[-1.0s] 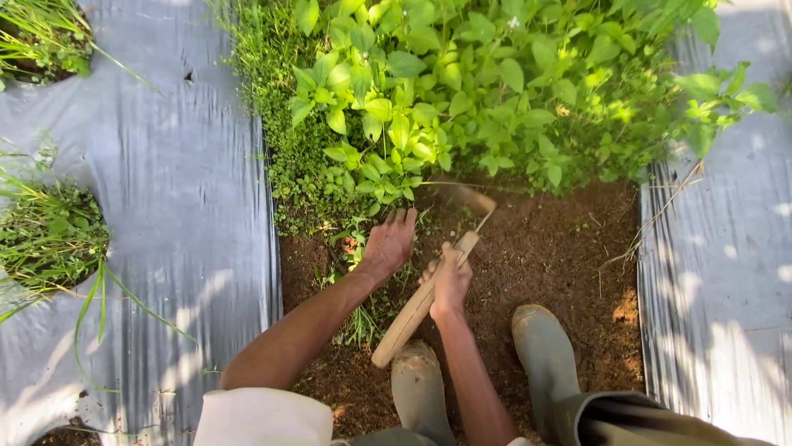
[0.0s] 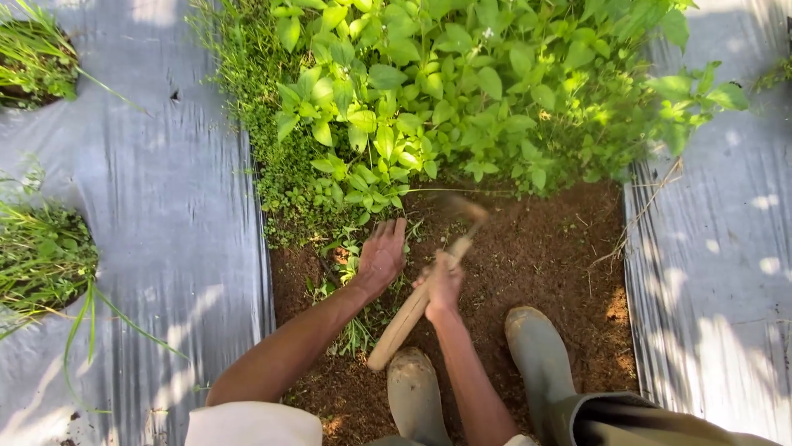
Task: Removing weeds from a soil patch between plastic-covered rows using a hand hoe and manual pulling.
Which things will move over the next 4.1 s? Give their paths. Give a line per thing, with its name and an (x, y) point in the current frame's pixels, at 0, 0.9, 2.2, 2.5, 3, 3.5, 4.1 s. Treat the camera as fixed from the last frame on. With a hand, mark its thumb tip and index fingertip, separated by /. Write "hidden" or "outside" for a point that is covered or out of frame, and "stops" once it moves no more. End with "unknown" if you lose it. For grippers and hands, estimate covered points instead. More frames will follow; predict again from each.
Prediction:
hand hoe with wooden handle: (428, 289) (479, 303) (421, 313) (436, 299) (444, 286) (450, 286) (422, 282)
left hand: (398, 252)/(402, 228) (433, 228)/(428, 225) (389, 240)/(381, 225) (382, 242)/(371, 239) (365, 260)/(352, 250) (374, 263)/(405, 243) (368, 238)/(366, 229)
right hand: (437, 254)/(434, 265) (481, 261)/(477, 269) (396, 286)/(397, 292) (412, 284)/(410, 280) (425, 279)/(421, 272) (441, 245)/(442, 255) (428, 246)/(426, 261)

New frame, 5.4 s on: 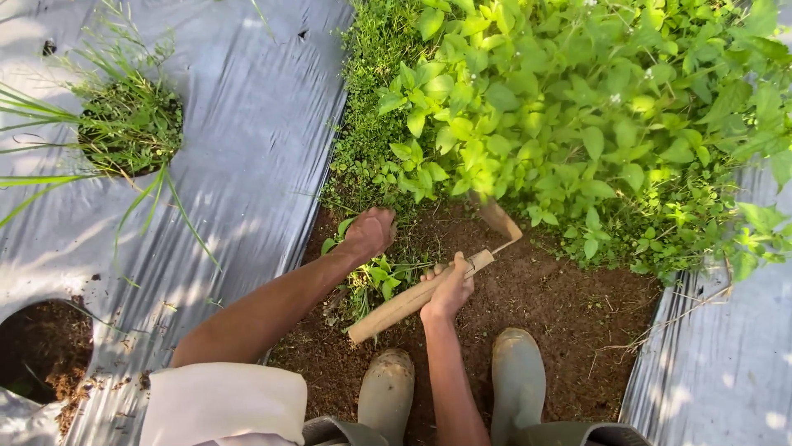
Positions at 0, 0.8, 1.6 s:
left hand: (388, 235)/(383, 239) (384, 259)/(390, 267) (400, 225)/(398, 207)
right hand: (457, 252)/(450, 262) (438, 257)/(433, 269) (432, 237)/(425, 253)

